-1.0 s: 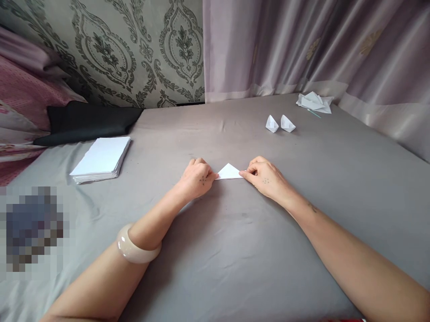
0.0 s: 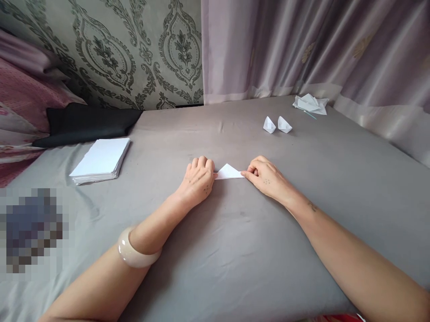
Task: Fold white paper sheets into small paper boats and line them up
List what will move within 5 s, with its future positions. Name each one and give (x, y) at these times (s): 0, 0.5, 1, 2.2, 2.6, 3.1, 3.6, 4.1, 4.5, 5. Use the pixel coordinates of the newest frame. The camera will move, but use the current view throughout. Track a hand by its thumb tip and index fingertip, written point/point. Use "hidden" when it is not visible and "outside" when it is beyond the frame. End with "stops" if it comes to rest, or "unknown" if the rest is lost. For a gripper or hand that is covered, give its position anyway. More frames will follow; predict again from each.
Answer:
folded white paper: (228, 172) (228, 170) (227, 171) (241, 164) (235, 173) (239, 175) (238, 177) (238, 178) stops
left hand: (214, 173)/(213, 171) (223, 191)/(224, 192) (219, 196)/(219, 201) (234, 169)/(233, 177) (232, 163)/(235, 167) (237, 166)/(244, 168) (237, 166)/(246, 166) stops
right hand: (244, 172)/(251, 178) (239, 189)/(226, 186) (236, 189)/(230, 178) (241, 166)/(241, 173) (236, 174)/(238, 175) (244, 172)/(239, 167) (241, 170)/(236, 165) (240, 166)/(235, 166) (240, 165)/(233, 166) (242, 165)/(236, 171)

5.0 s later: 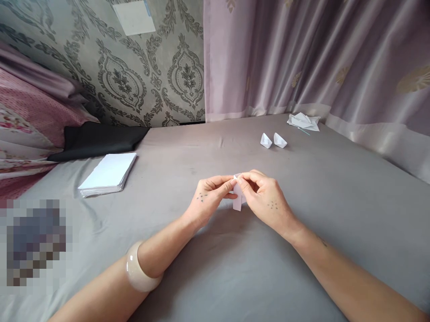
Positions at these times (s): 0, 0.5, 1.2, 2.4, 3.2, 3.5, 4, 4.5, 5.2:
folded white paper: (238, 193) (237, 198) (237, 199) (227, 201) (237, 206) (240, 209) (233, 196) (241, 180) (233, 188)
left hand: (237, 180)/(243, 179) (231, 175)/(234, 182) (234, 180)/(234, 186) (228, 178)/(229, 186) (237, 185)/(236, 189) (235, 189)/(233, 191) (226, 180)/(223, 182) (231, 191)/(231, 194) (232, 178)/(233, 182)
right hand: (240, 178)/(234, 184) (235, 180)/(237, 185) (236, 179)/(234, 181) (239, 195)/(226, 182) (234, 187)/(236, 192) (235, 189)/(238, 195) (243, 187)/(235, 181) (237, 184)/(236, 190) (237, 183)/(242, 181)

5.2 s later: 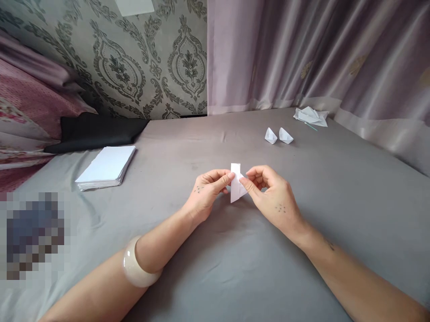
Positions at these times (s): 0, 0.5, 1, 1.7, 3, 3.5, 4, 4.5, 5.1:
folded white paper: (236, 185) (242, 184) (243, 182) (244, 191) (244, 179) (243, 182) (242, 180) (242, 180) (238, 188)
left hand: (236, 174)/(236, 179) (239, 176)/(243, 174) (239, 178)/(246, 177) (241, 178)/(243, 180) (245, 182)/(239, 180) (246, 184)/(241, 184) (243, 182)/(238, 180) (242, 183)/(242, 181) (238, 176)/(237, 176)
right hand: (241, 180)/(246, 178) (249, 179)/(248, 177) (248, 179)/(244, 178) (248, 181)/(245, 183) (249, 178)/(246, 182) (250, 182)/(248, 186) (251, 184)/(243, 185) (252, 183)/(245, 185) (243, 184)/(242, 179)

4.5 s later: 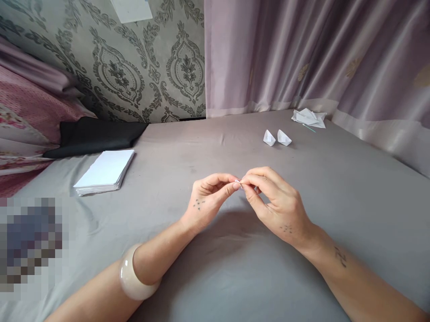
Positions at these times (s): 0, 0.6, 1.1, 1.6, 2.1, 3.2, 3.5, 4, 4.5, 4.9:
folded white paper: (240, 184) (236, 192) (239, 193) (240, 186) (240, 184) (239, 184) (239, 193) (238, 201) (242, 203) (240, 204)
left hand: (240, 187)/(240, 184) (235, 180)/(234, 179) (234, 178)/(235, 177) (235, 178)/(237, 177) (237, 181)/(242, 180) (240, 183)/(241, 182) (240, 182)/(241, 184) (239, 182)/(240, 184) (238, 183)/(233, 182) (239, 184)/(237, 182)
right hand: (250, 187)/(243, 189) (241, 188)/(240, 183) (246, 186)/(240, 183) (248, 185)/(244, 184) (247, 183)/(243, 185) (246, 184)/(242, 187) (245, 184)/(245, 183) (246, 185)/(237, 183) (242, 183)/(237, 182) (242, 182)/(233, 182)

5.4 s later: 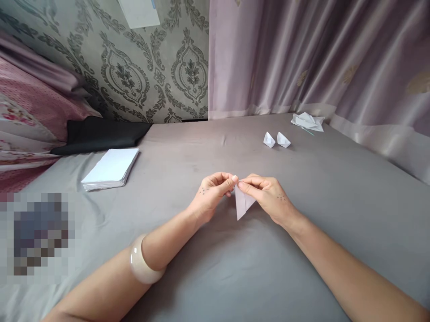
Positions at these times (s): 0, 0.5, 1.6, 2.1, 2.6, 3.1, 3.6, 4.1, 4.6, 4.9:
folded white paper: (243, 200) (243, 209) (241, 207) (247, 191) (243, 189) (243, 189) (243, 189) (232, 182) (234, 184) (239, 184)
left hand: (240, 178)/(238, 185) (236, 180)/(229, 191) (238, 177)/(226, 196) (252, 193)/(240, 202) (240, 180)/(241, 187) (239, 179)/(241, 187) (240, 179)/(243, 190) (232, 183)/(228, 185) (234, 186)/(230, 191) (236, 190)/(234, 193)
right hand: (239, 183)/(234, 189) (233, 189)/(234, 195) (235, 185)/(236, 196) (247, 175)/(247, 183) (244, 173)/(239, 181) (246, 172)/(237, 179) (246, 172)/(234, 178) (236, 186)/(240, 168) (237, 193)/(233, 176) (242, 186)/(236, 179)

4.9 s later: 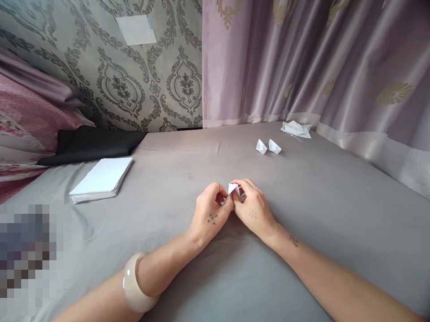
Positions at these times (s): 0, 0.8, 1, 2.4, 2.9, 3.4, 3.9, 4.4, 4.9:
folded white paper: (232, 191) (226, 199) (225, 199) (229, 186) (226, 195) (225, 197) (230, 190) (229, 193) (225, 196)
left hand: (230, 197)/(228, 200) (225, 199)/(228, 188) (225, 198)/(227, 188) (232, 197)/(231, 172) (226, 180)/(226, 177) (228, 181)/(228, 176) (225, 178)/(228, 189) (230, 186)/(227, 195) (223, 190)/(220, 198)
right hand: (236, 192)/(230, 186) (240, 198)/(233, 205) (242, 197)/(233, 205) (244, 192)/(230, 176) (241, 196)/(222, 182) (229, 188)/(226, 192) (235, 183)/(230, 190) (232, 188)/(228, 193) (232, 191)/(233, 199)

